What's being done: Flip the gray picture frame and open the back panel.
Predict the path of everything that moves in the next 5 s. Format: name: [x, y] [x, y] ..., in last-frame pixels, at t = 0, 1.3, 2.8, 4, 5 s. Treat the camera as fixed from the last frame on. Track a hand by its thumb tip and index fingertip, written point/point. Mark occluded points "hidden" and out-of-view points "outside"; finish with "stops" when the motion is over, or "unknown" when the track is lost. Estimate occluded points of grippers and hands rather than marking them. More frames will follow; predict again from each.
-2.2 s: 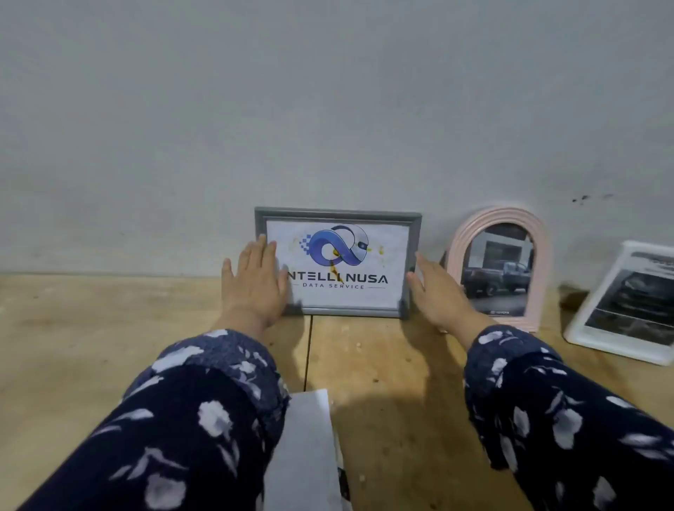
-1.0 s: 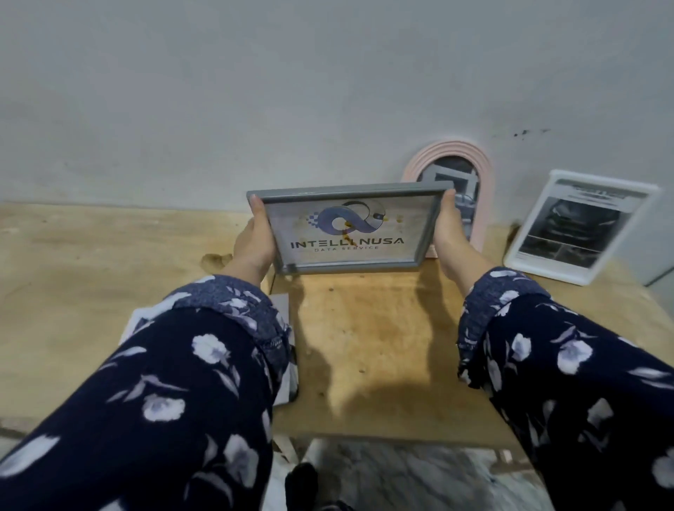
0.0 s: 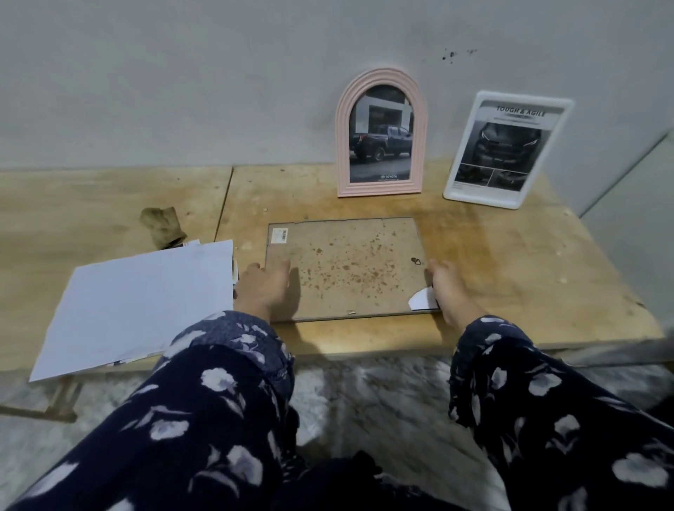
brown speckled back panel: [348, 269] [340, 265] [341, 271] [342, 260] [361, 231]
white paper with logo on white background: [423, 299] [350, 276] stops
left hand: [283, 256]/[258, 268] [419, 279]/[393, 267] [369, 310]/[355, 265] [358, 311]/[350, 249] [299, 240]/[332, 219]
right hand: [426, 257]/[427, 264] [431, 277]/[431, 251] [384, 299]/[373, 263] [389, 281]/[384, 281] [419, 237]/[399, 224]

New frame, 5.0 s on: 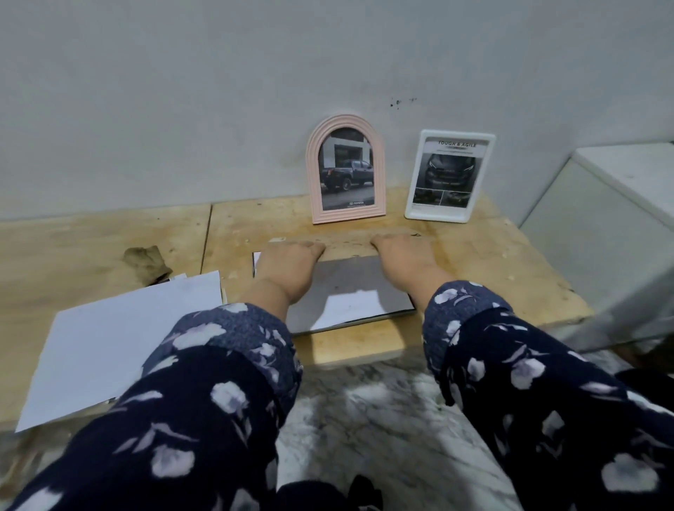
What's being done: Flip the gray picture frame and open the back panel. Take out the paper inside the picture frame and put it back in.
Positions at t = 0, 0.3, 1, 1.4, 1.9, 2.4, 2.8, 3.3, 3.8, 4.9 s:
brown speckled back panel: [345, 249] [405, 252] [465, 256] [460, 271] [469, 265] stops
white paper with logo on white background: [334, 290] [334, 290] [334, 290] [334, 290] [334, 290] [334, 290] [324, 278] [331, 269] [286, 255] outside
left hand: [295, 260]/[321, 241] [363, 258]/[387, 236] [454, 278]/[465, 251] [462, 303]/[452, 277] [397, 281]/[384, 265] [298, 275]/[279, 257] [287, 276]/[272, 253] [287, 260]/[254, 241] [199, 245]/[182, 261] outside
right hand: [396, 249]/[377, 240] [450, 262]/[435, 247] [519, 276]/[493, 255] [522, 292]/[493, 270] [451, 273]/[430, 259] [355, 263]/[360, 237] [362, 259]/[357, 233] [380, 246]/[365, 241] [341, 220]/[353, 193] [62, 277]/[48, 271]

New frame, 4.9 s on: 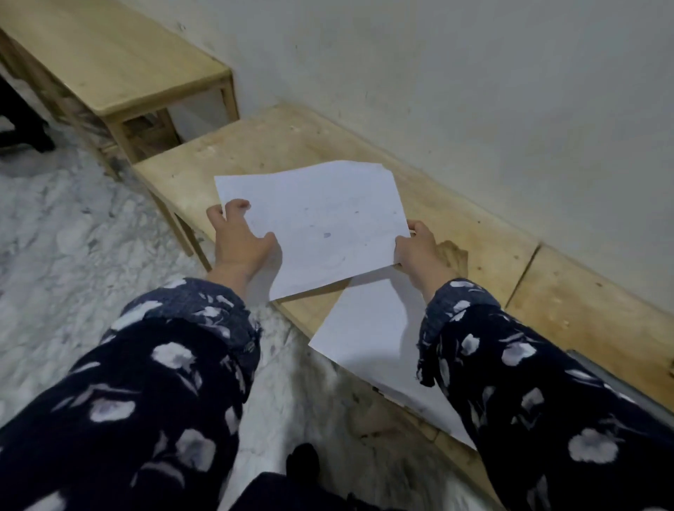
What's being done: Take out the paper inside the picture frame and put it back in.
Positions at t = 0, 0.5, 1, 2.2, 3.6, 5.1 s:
white paper with logo on white background: [318, 227] [293, 212] [536, 354] stops
white paper with dark logo print: [390, 346] [390, 346] [390, 346] [480, 339] outside outside
left hand: [269, 231]/[247, 205] [271, 235]/[252, 205] [335, 260]/[335, 238] [425, 268]/[417, 249] [616, 491]/[594, 427] outside
right hand: [402, 242]/[395, 228] [375, 232]/[377, 210] [414, 273]/[416, 250] [577, 349]/[568, 323] outside outside

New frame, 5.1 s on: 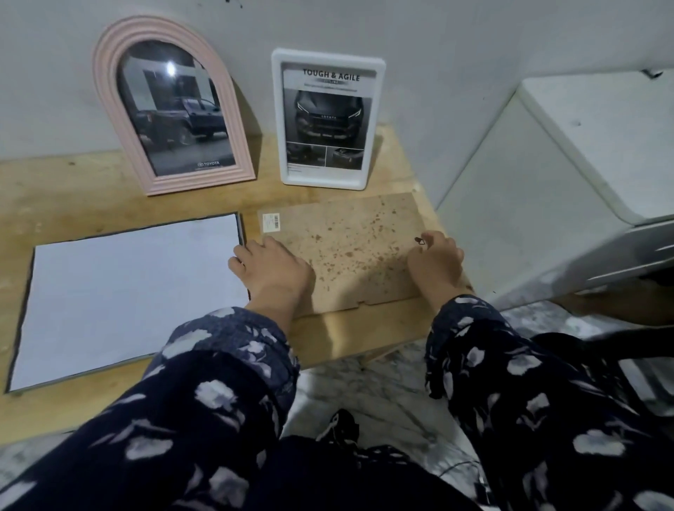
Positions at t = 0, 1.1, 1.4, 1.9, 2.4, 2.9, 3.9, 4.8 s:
brown speckled back panel: [342, 253] [189, 271] [164, 275] [175, 278] [176, 280] [175, 281] [173, 277] [180, 275]
left hand: [289, 260]/[269, 255] [54, 288]/[50, 281] [20, 303]/[13, 291] [36, 306]/[37, 295] [77, 313]/[47, 295] [99, 335]/[49, 292] [76, 350]/[49, 291] [48, 353]/[6, 331]
right hand: [422, 250]/[423, 234] [255, 257]/[267, 241] [220, 256]/[234, 241] [228, 259]/[244, 242] [246, 284]/[246, 251] [245, 304]/[238, 248] [199, 320]/[190, 262] [213, 295]/[246, 275]

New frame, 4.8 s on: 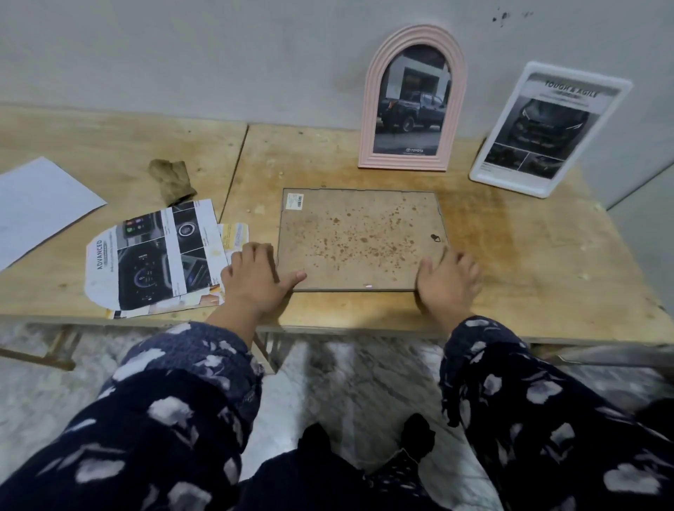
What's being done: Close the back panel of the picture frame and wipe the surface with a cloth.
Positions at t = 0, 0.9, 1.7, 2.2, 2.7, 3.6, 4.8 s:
gray picture frame: [363, 240] [365, 171] [358, 218] stops
white paper with dark logo print: hidden [366, 172] [358, 217] [353, 214] stops
small brown cloth: [172, 180] [172, 180] [172, 180] [172, 180] [172, 180] [222, 159] [273, 184]
left hand: [302, 268]/[267, 246] [250, 121]/[272, 146] [282, 168]/[274, 187] [238, 194]/[224, 194] [155, 207]/[153, 207] [194, 200]/[181, 190] [299, 255]/[254, 215]
right hand: [428, 255]/[450, 247] [504, 127]/[466, 149] [437, 175]/[443, 199] [347, 175]/[348, 164] [206, 181]/[197, 182] [221, 146]/[226, 148] [290, 192]/[274, 192]

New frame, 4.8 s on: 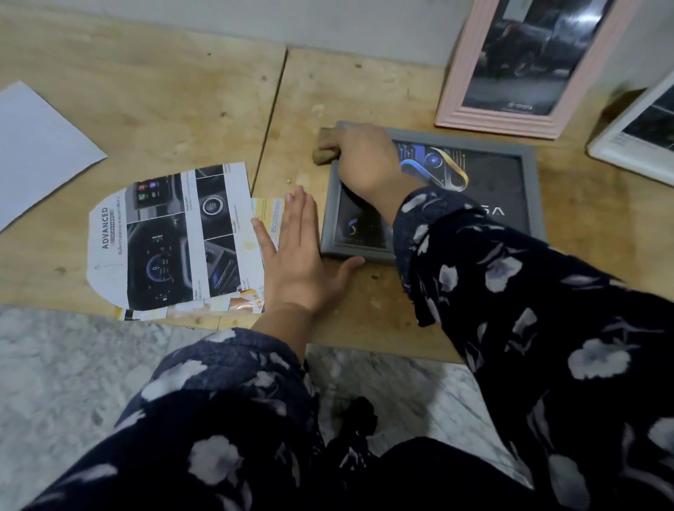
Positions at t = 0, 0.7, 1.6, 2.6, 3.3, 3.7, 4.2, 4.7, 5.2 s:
small brown cloth: [329, 145] [324, 240] [374, 126] [511, 146] [533, 208] [535, 252] [542, 264] [525, 271] [476, 268]
left hand: [359, 250]/[302, 190] [360, 253]/[291, 183] [375, 252]/[334, 202] [368, 259]/[331, 207] [371, 259]/[333, 208] [372, 261]/[333, 207] [370, 260]/[334, 208] stops
right hand: [352, 159]/[328, 156] [352, 240]/[316, 233] [393, 131]/[371, 125] [538, 154]/[509, 136] [558, 221]/[532, 204] [554, 269]/[539, 243] [560, 279]/[545, 254] [530, 304]/[520, 283] [483, 299]/[466, 275]

